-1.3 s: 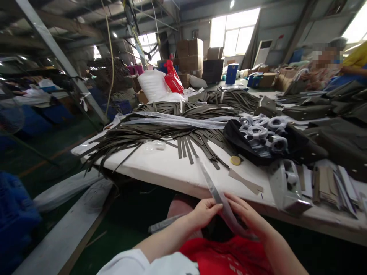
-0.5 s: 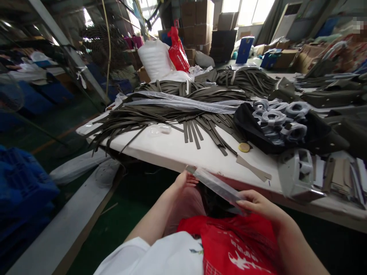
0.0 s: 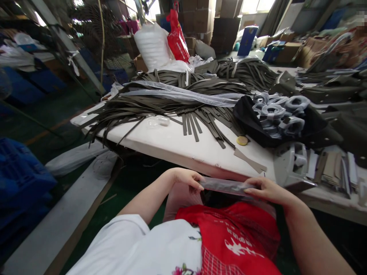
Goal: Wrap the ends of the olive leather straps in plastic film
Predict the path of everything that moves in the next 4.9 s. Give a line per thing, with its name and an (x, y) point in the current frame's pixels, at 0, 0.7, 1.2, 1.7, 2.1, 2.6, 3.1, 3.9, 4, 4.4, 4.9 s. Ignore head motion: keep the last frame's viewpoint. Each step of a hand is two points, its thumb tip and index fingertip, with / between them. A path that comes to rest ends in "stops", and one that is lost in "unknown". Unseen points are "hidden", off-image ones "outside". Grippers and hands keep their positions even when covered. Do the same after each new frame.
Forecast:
olive strap in plastic film sleeve: (228, 186) (230, 167) (221, 160) (228, 159) (218, 157) (234, 163) (221, 162) (220, 162) (215, 163) (210, 148) (227, 171)
left hand: (205, 188)/(204, 193) (215, 151)/(217, 147) (219, 152)/(226, 162) (215, 162)/(212, 171) (214, 141)/(225, 160) (224, 163)/(217, 162) (214, 148)/(226, 165) (213, 152)/(217, 173) (211, 148)/(217, 169) (200, 132)/(210, 138) (228, 169)/(216, 180)
right hand: (245, 191)/(243, 192) (233, 180)/(225, 190) (216, 175)/(213, 174) (245, 160)/(240, 162) (218, 167)/(213, 168) (242, 171)/(231, 179) (228, 171)/(223, 163) (242, 163)/(238, 163) (240, 164)/(234, 165) (218, 178)/(218, 184) (236, 171)/(234, 171)

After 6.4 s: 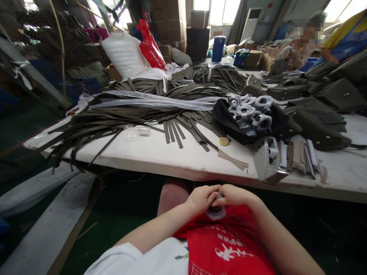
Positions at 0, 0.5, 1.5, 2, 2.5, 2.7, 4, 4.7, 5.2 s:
olive strap in plastic film sleeve: (216, 209) (213, 219) (211, 216) (210, 216) (210, 217) (210, 219) (214, 220) (218, 193) (224, 197)
tan and white paper strip: (233, 160) (229, 157) (213, 213) (213, 212) (212, 208) (213, 206) (217, 211) (221, 191) (228, 201)
left hand: (218, 194)/(223, 188) (214, 204)/(214, 210) (213, 199)/(213, 208) (213, 200)/(213, 209) (212, 202)/(212, 209) (213, 203)/(213, 210) (218, 212)/(211, 207) (224, 191)/(219, 187) (228, 202)/(225, 195)

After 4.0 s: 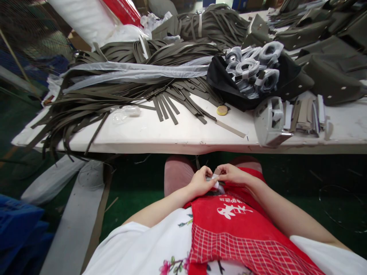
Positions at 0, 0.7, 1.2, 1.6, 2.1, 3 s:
olive strap in plastic film sleeve: (214, 186) (217, 164) (223, 166) (225, 164) (218, 158) (219, 156)
tan and white paper strip: (216, 180) (220, 161) (228, 169) (230, 167) (220, 161) (219, 158)
piece of clear tape: hidden hidden (284, 122) (280, 141) (247, 156) hidden
left hand: (218, 179)/(211, 176) (222, 161)/(217, 158) (227, 170)/(224, 164) (228, 167)/(224, 162) (222, 161)/(217, 157) (220, 158)/(221, 155)
right hand: (214, 179)/(216, 178) (259, 154)/(256, 144) (289, 132)/(285, 132) (283, 143)/(280, 145) (253, 155)/(251, 157) (214, 157)/(216, 162)

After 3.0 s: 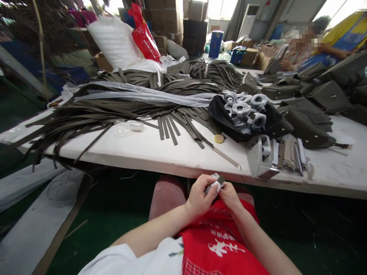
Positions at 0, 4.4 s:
left hand: (216, 186)/(217, 183) (184, 189)/(188, 181)
right hand: (210, 184)/(211, 190) (243, 196)/(237, 201)

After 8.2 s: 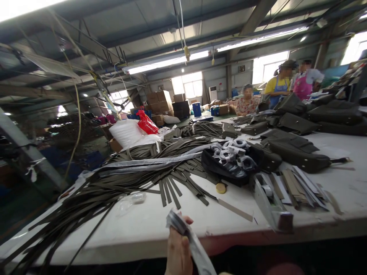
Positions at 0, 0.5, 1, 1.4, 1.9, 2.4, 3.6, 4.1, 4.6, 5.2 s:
olive strap in plastic film sleeve: (185, 233) (206, 252) (186, 227) (203, 242) (179, 227) (173, 219) (189, 224) (221, 232) (214, 230) (220, 241)
left hand: (186, 239)/(189, 225) (197, 234)/(210, 264) (186, 231)/(185, 220) (189, 224)/(205, 254) (167, 213)/(176, 225) (164, 211)/(168, 210) (183, 208)/(188, 211) unknown

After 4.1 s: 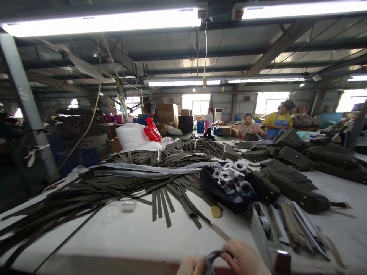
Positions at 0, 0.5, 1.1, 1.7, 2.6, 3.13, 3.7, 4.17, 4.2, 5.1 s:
olive strap in plastic film sleeve: (213, 261) (207, 256) (213, 270) outside outside outside outside outside outside outside
tan and white paper strip: (221, 232) (221, 232) (221, 232) (221, 232) (222, 232) (229, 219) outside outside outside outside
right hand: (218, 254)/(224, 262) (213, 255)/(205, 264) outside/(213, 274) outside (232, 239)/(235, 243) (241, 230)/(241, 228) outside outside outside outside

